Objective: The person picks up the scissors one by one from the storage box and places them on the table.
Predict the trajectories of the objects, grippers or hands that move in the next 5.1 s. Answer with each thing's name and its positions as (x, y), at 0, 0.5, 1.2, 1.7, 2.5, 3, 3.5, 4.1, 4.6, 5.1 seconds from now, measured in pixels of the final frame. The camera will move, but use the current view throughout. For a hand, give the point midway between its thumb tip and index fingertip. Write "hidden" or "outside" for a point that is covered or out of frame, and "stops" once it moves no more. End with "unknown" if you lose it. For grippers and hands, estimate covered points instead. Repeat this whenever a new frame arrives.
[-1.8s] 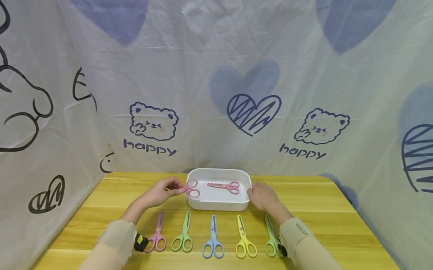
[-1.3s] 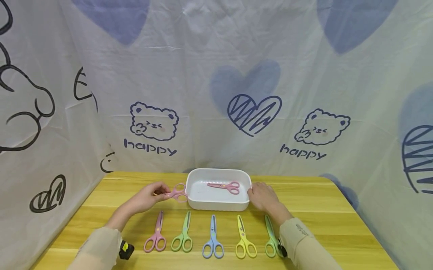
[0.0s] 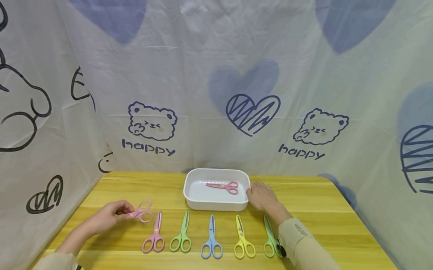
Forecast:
pink scissors: (137, 214) (133, 221) (130, 221) (131, 222) (129, 227) (129, 228) (129, 229) (127, 235) (133, 236) (136, 235)
left hand: (137, 211) (132, 217) (131, 218) (131, 218) (131, 220) (133, 218) (134, 219) (136, 226) (142, 227) (145, 226)

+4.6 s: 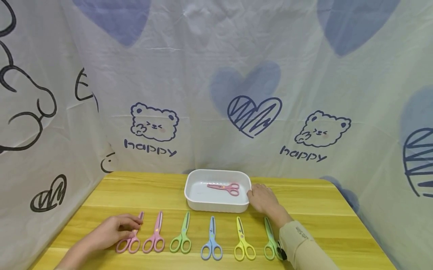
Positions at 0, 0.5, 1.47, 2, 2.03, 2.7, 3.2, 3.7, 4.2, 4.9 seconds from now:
pink scissors: (133, 235) (136, 235) (137, 236) (140, 225) stops
left hand: (142, 227) (145, 226) (149, 217) (166, 196) (167, 194) (189, 179) (206, 176) (216, 178) (218, 183) (217, 186)

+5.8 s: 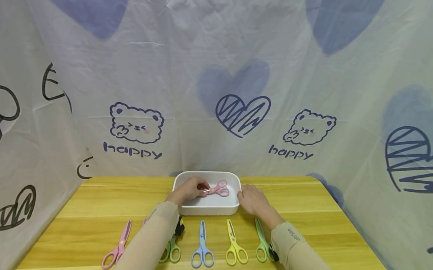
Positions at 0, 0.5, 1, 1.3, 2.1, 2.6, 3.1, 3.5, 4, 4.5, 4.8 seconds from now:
pink scissors: (214, 191) (214, 187) (212, 184) (211, 183) (204, 181) (194, 182) (180, 185) (166, 191) (147, 197) (125, 206) (110, 214)
left hand: (207, 189) (207, 186) (204, 182) (204, 181) (196, 179) (185, 179) (171, 182) (157, 188) (139, 194) (118, 204) (104, 212)

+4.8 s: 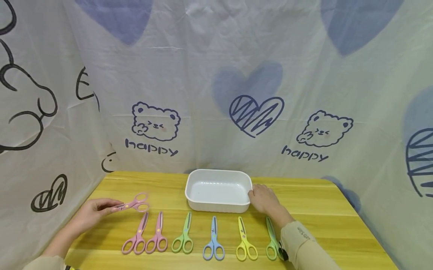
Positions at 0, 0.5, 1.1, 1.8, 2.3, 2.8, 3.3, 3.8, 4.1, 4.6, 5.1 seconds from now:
pink scissors: (131, 205) (119, 214) (113, 219) (112, 222) (112, 221) (113, 223) (112, 226) (112, 226) (112, 226) (113, 226) (111, 232)
left hand: (125, 202) (112, 213) (109, 214) (110, 216) (114, 216) (116, 217) (115, 220) (113, 215) (115, 215) (119, 214) (121, 220)

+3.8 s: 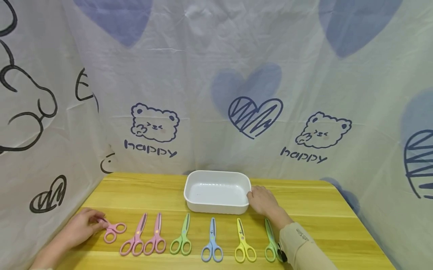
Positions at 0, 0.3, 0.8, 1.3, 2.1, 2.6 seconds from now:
pink scissors: (110, 227) (111, 227) (112, 228) (110, 233) (113, 236) (115, 236)
left hand: (111, 216) (114, 216) (117, 215) (120, 221) (124, 223) (125, 224)

